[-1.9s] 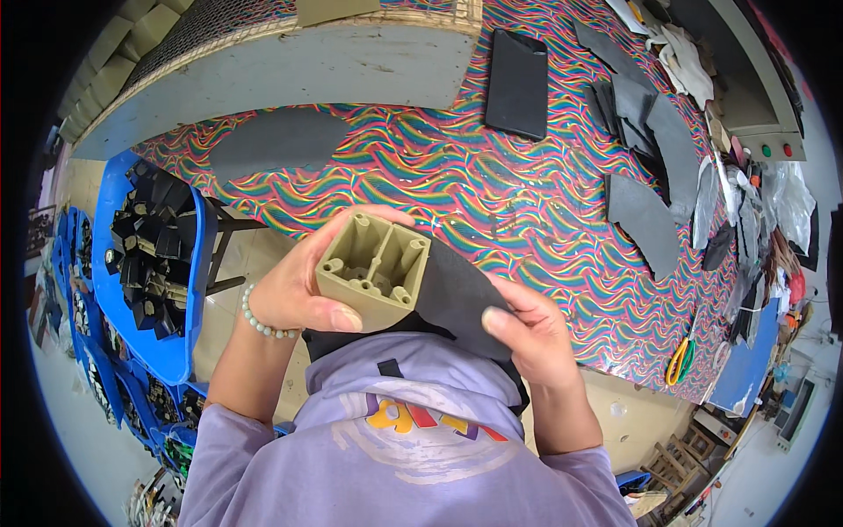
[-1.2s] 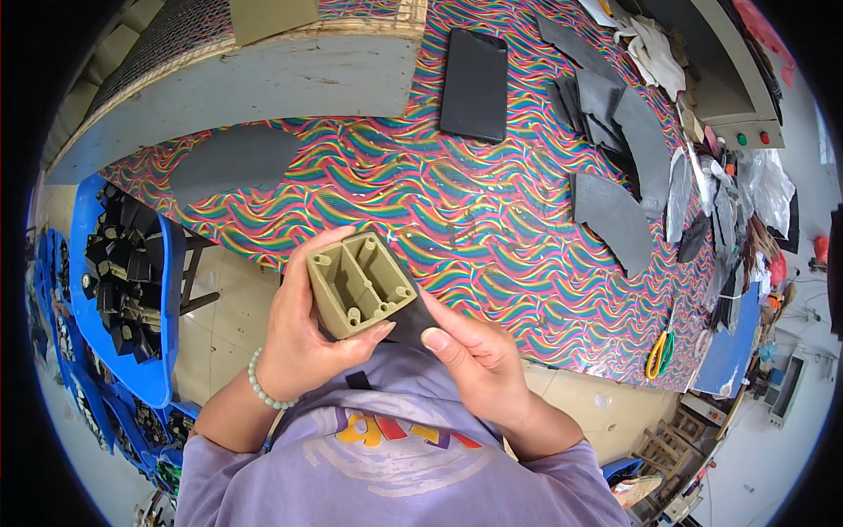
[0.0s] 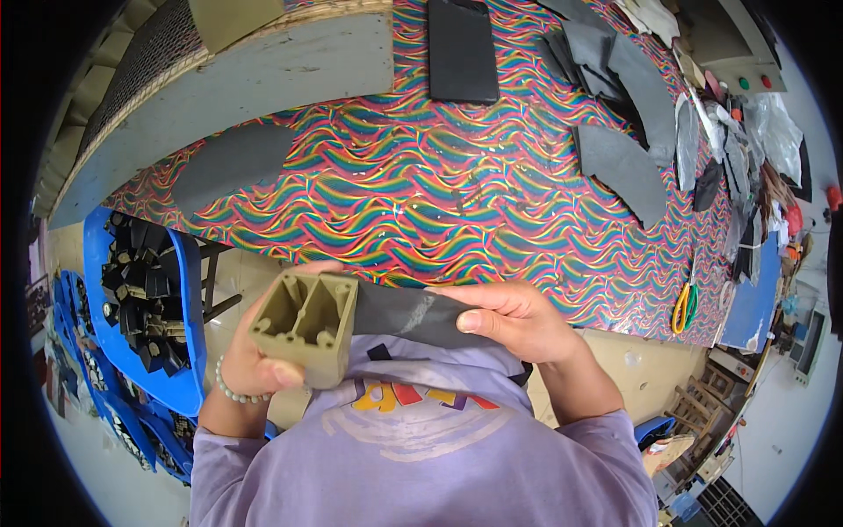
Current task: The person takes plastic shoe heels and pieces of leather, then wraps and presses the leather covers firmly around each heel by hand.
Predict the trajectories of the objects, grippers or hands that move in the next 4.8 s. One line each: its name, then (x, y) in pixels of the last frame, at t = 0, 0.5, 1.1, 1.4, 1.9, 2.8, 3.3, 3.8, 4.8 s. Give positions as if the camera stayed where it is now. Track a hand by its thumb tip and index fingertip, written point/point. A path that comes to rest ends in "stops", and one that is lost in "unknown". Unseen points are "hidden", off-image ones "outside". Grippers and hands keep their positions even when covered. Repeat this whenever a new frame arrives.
olive plastic shoe heel: (307, 324) (351, 286) (372, 288) (332, 292) (373, 265) (348, 283) (356, 269) (370, 238) (391, 261)
black leather cover piece: (408, 316) (412, 304) (440, 304) (425, 293) (436, 283) (425, 272) (431, 247) (436, 250) (392, 271)
left hand: (294, 384)/(322, 265) (375, 337)/(334, 236) (377, 350)/(310, 212) (330, 343)/(353, 253) (397, 314)/(351, 219) (329, 356)/(361, 211) (390, 322)/(340, 202) (415, 273)/(337, 174) (403, 289)/(372, 178)
right hand: (458, 324)/(430, 297) (440, 317)/(419, 284) (450, 289)/(425, 253) (460, 296)/(429, 268) (457, 290)/(435, 255) (477, 276)/(455, 252) (471, 256)/(443, 227) (426, 273)/(429, 216) (420, 289)/(433, 228)

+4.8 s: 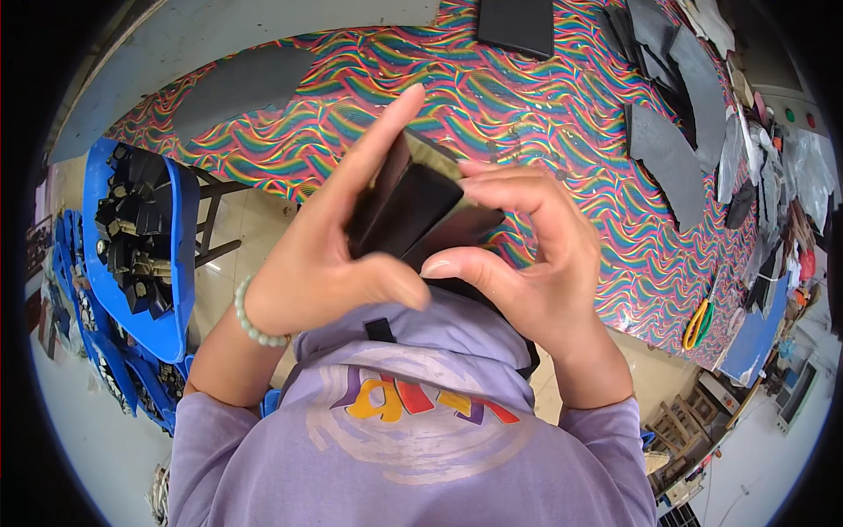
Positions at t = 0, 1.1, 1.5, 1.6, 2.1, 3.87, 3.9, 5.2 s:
olive plastic shoe heel: (415, 204) (427, 301) (427, 272) (429, 272) (414, 246) (484, 191) (486, 194) (479, 251)
black leather cover piece: (415, 217) (399, 310) (405, 281) (399, 279) (422, 247) (513, 245) (515, 249) (460, 308)
left hand: (426, 239)/(406, 106) (412, 372)/(445, 226) (419, 337)/(441, 201) (418, 317)/(435, 187) (364, 193)/(433, 165) (405, 175)/(440, 138) (406, 171)/(447, 131) (411, 249)/(456, 140)
right hand: (446, 245)/(477, 170) (457, 322)/(398, 226) (439, 244)/(390, 219) (459, 214)/(406, 209) (491, 226)/(455, 223) (437, 259)/(571, 159) (435, 255)/(566, 160) (419, 273)/(557, 174)

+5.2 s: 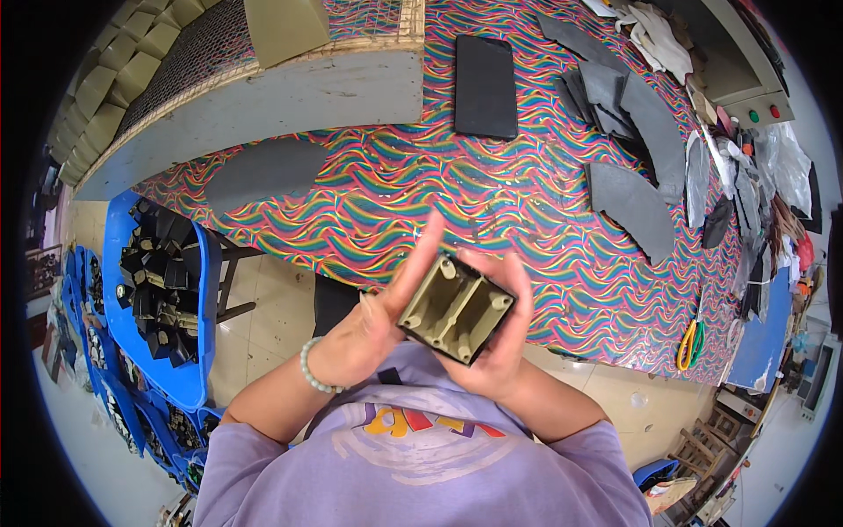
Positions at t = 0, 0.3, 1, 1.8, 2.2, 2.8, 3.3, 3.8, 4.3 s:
olive plastic shoe heel: (456, 308) (445, 304) (451, 317) (447, 313) (437, 299) (414, 380) (405, 349) (417, 329) (420, 284)
black leather cover piece: (445, 350) (471, 338) (487, 321) (444, 338) (432, 325) (411, 385) (389, 362) (424, 358) (432, 313)
left hand: (405, 310)/(434, 228) (399, 271)/(448, 220) (423, 289)/(454, 250) (455, 349)/(457, 262) (447, 334)/(454, 251) (430, 395)/(437, 337) (422, 385)/(415, 325) (433, 378)/(436, 282) (381, 262)/(430, 209)
right hand: (416, 328)/(507, 245) (424, 321)/(474, 250) (441, 335)/(464, 261) (453, 328)/(461, 240) (459, 313)/(457, 242) (428, 392)/(415, 376) (416, 377)/(418, 369) (427, 384)/(446, 253) (402, 334)/(475, 235)

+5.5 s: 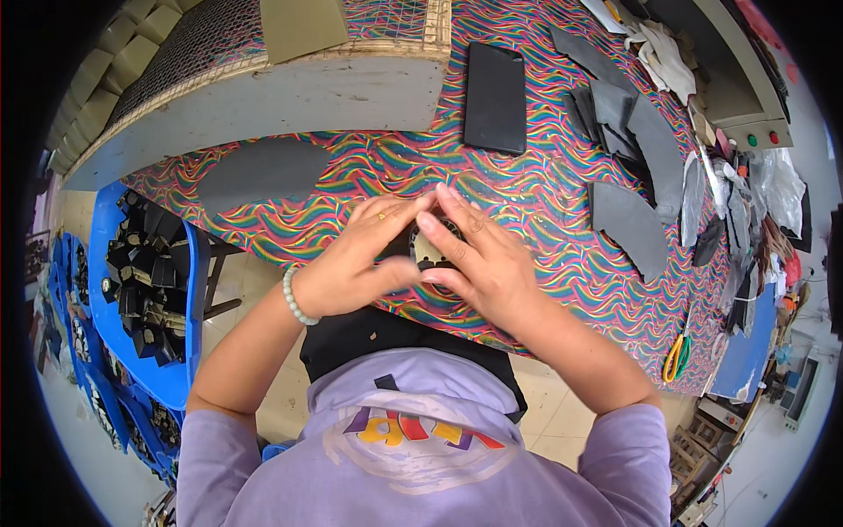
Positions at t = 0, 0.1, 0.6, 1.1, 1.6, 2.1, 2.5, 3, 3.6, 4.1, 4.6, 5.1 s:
olive plastic shoe heel: (432, 245) (435, 242) (436, 240) (371, 294) (202, 280) hidden hidden hidden hidden hidden hidden hidden
black leather cover piece: (416, 250) (430, 263) (434, 255) (371, 294) (202, 280) hidden hidden hidden hidden hidden hidden hidden
olive plastic shoe heel: (304, 26) (304, 26) (304, 26) (304, 26) (304, 26) (304, 26) (304, 26) (449, 54) (414, 259) (432, 266) (427, 264) (427, 255)
black leather cover piece: (263, 171) (263, 171) (263, 171) (263, 171) (263, 171) (288, 182) (548, 323) (459, 345) (450, 335) (495, 317) (448, 347) (434, 337)
left hand: (422, 275)/(431, 201) (416, 239)/(432, 197) (415, 226)/(400, 164) (338, 304)/(378, 267) (185, 297)/(196, 264) (115, 250)/(90, 258) (413, 417)/(443, 372) (466, 104)/outside (422, 297)/(401, 242) (418, 306)/(406, 205) (400, 304)/(389, 209) (367, 262)/(390, 207)
right hand: (430, 278)/(424, 214) (443, 263)/(436, 200) (474, 216)/(454, 200) (488, 312)/(460, 251) (293, 227)/(292, 230) (251, 242)/(233, 207) (599, 219)/(569, 210) (488, 318)/(487, 311) (468, 302)/(468, 299) (526, 294)/(528, 285) (455, 311)/(457, 298) (435, 303)/(443, 291)

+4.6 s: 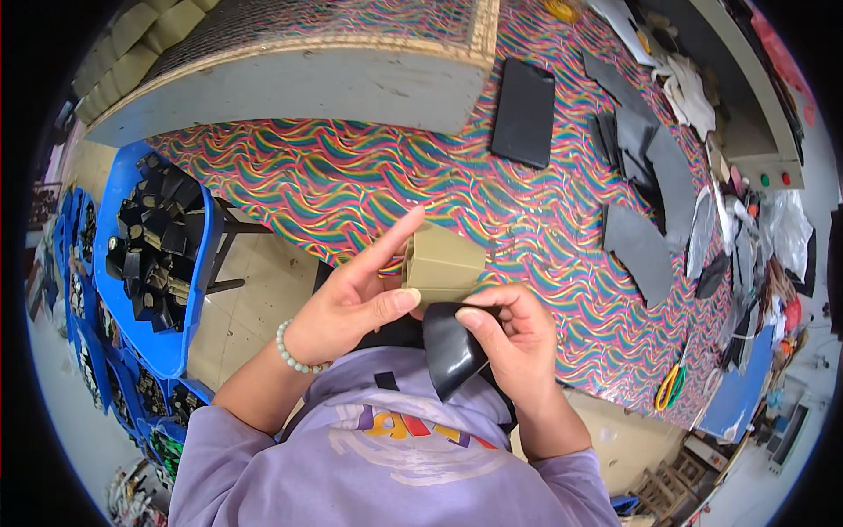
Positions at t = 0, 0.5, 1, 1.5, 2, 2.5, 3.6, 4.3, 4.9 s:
olive plastic shoe heel: (444, 263) (445, 254) (444, 256) (430, 260) (419, 250) (424, 249) (389, 328) (411, 292) (421, 311)
black leather cover piece: (454, 347) (442, 338) (441, 336) (436, 338) (429, 332) (433, 326) (475, 403) (469, 329) (480, 334)
left hand: (415, 298)/(413, 207) (388, 253)/(415, 205) (394, 261)/(414, 209) (407, 311)/(389, 210) (400, 292)/(377, 200) (403, 299)/(382, 198) (361, 389)/(409, 238) (421, 339)/(416, 249) (415, 353)/(407, 224)
right hand: (465, 312)/(469, 300) (447, 302)/(456, 291) (444, 299)/(453, 289) (473, 304)/(484, 292) (453, 305)/(467, 298) (463, 285)/(473, 281) (419, 323)/(383, 365) (487, 341)/(474, 303) (488, 311)/(469, 276)

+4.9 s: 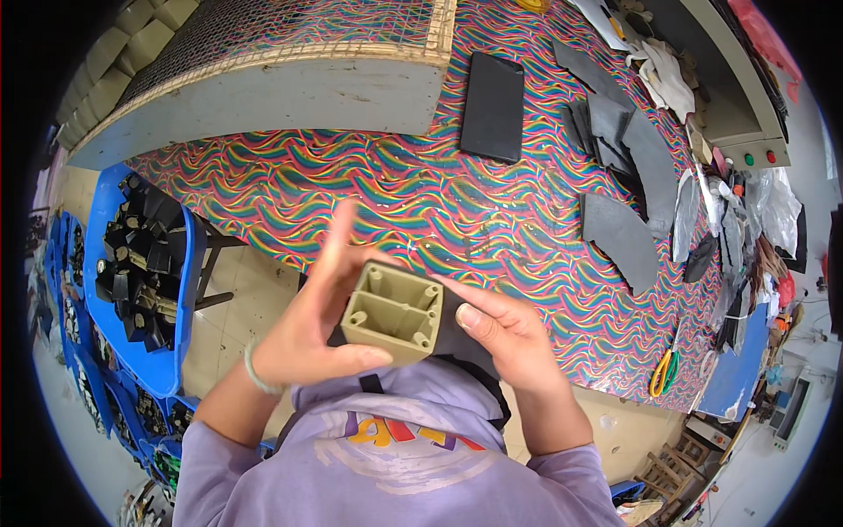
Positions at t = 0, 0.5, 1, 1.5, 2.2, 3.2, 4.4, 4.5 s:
olive plastic shoe heel: (393, 312) (401, 294) (411, 309) (386, 297) (421, 268) (419, 293) (408, 366) (408, 371)
black leather cover piece: (458, 332) (451, 330) (464, 315) (448, 310) (462, 299) (438, 297) (380, 374) (381, 377)
left hand: (387, 354)/(376, 226) (412, 341)/(393, 250) (407, 361)/(391, 233) (381, 333)/(406, 254) (435, 316)/(406, 212) (393, 283)/(398, 235) (392, 411)/(408, 312) (392, 408)/(408, 310)
right hand: (463, 308)/(443, 274) (460, 324)/(449, 293) (468, 300)/(446, 269) (494, 306)/(472, 289) (469, 303)/(469, 271) (437, 326)/(489, 262) (413, 374)/(380, 326) (415, 362)/(378, 328)

